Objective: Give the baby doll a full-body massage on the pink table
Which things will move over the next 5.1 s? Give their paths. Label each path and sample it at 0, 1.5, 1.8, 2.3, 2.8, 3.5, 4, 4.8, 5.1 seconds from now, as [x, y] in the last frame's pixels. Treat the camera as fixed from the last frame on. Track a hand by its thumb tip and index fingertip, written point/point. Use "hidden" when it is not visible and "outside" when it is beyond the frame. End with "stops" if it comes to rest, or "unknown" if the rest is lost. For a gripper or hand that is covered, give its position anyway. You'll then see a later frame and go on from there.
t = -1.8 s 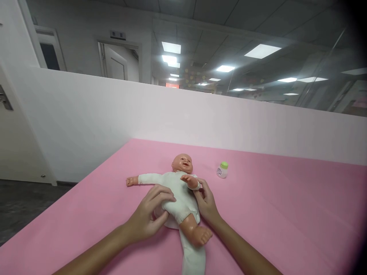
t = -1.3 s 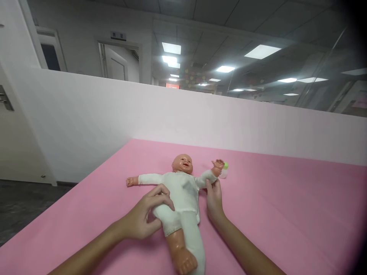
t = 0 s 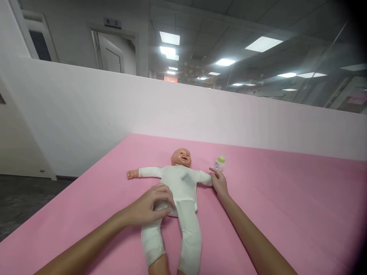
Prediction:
baby doll with white cloth body: [179, 190] [178, 188] [175, 187] [175, 187] [174, 188] [174, 186] [173, 186] [170, 186] [170, 185]
left hand: [170, 210]/[176, 210] [166, 200]/[161, 203] [164, 192]/[161, 195] [163, 192]/[158, 195] [163, 192]/[159, 195] [163, 191]/[159, 195] [164, 191]/[159, 195] [155, 177]/[152, 175] [149, 167]/[146, 165]
right hand: [211, 173]/[209, 169] [194, 181]/[196, 187] [193, 184]/[191, 187] [206, 234]/[183, 218] [188, 226]/[179, 224] [180, 213]/[185, 213] [189, 201]/[186, 195] [188, 194]/[180, 183] [188, 195]/[179, 184]

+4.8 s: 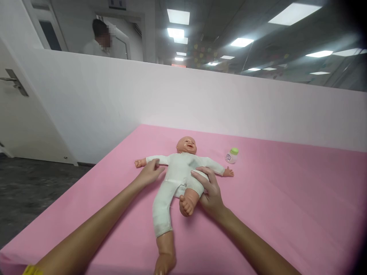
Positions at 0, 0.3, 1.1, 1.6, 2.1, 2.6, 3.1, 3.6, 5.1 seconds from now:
left hand: [166, 166]/[163, 164] [159, 156]/[156, 155] [162, 156]/[157, 151] [167, 153]/[162, 150] [167, 154]/[163, 151] [171, 157]/[168, 152] [171, 157]/[168, 150] [174, 158]/[173, 155] [177, 161]/[177, 156]
right hand: [200, 184]/[192, 173] [200, 184]/[192, 174] [199, 186]/[190, 177] [199, 186]/[190, 178] [196, 182]/[185, 172] [200, 181]/[192, 171] [198, 178]/[188, 167] [197, 177]/[190, 166] [196, 178]/[193, 167]

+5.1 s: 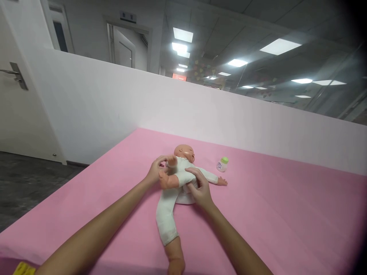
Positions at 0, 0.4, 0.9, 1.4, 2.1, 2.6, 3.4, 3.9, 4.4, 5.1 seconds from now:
left hand: [173, 165]/[173, 161] [168, 159]/[167, 156] [171, 163]/[171, 159] [174, 167]/[174, 162] [173, 164]/[173, 161] [176, 168]/[177, 161] [173, 163]/[173, 161] unknown
right hand: [189, 182]/[186, 171] [190, 188]/[184, 181] [190, 188]/[186, 179] [189, 181]/[190, 172] [188, 186]/[187, 177] [188, 184]/[186, 174] [187, 189]/[183, 180] [188, 182]/[187, 172] [189, 183]/[187, 172] [197, 191]/[191, 185]

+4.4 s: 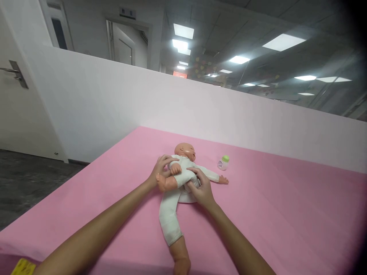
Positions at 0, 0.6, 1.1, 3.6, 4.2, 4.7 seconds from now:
baby doll with white cloth body: [181, 178] [180, 178] [181, 178] [190, 178] [182, 177] [181, 176]
left hand: [177, 169]/[178, 161] [164, 155]/[162, 154] [160, 155]/[159, 157] [172, 178]/[169, 191] [180, 172]/[177, 169] [178, 175]/[178, 163]
right hand: [189, 181]/[187, 171] [197, 189]/[192, 183] [205, 206]/[193, 208] [199, 186]/[196, 190] [197, 174]/[195, 176] [195, 174]/[194, 168]

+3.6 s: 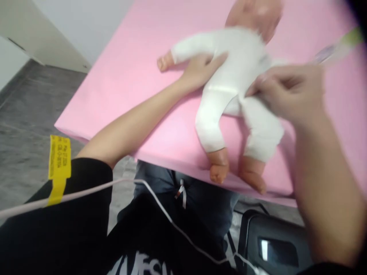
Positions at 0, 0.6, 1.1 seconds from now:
baby doll with white cloth body: [240, 76] [223, 75] [222, 74]
left hand: [203, 81]/[196, 101] [223, 61]/[214, 63] [220, 67]/[219, 48]
right hand: [264, 83]/[250, 94] [262, 63]/[253, 70] [254, 67]/[254, 53]

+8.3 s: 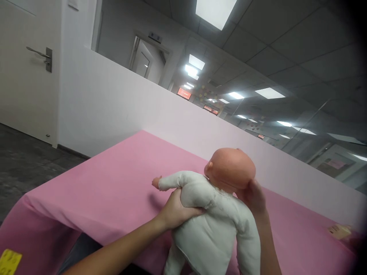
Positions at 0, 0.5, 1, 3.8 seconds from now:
baby doll with white cloth body: [205, 233] [194, 195] [181, 182] [179, 176]
left hand: [204, 211]/[200, 186] [198, 177]/[195, 167] [185, 169]/[182, 163] unknown

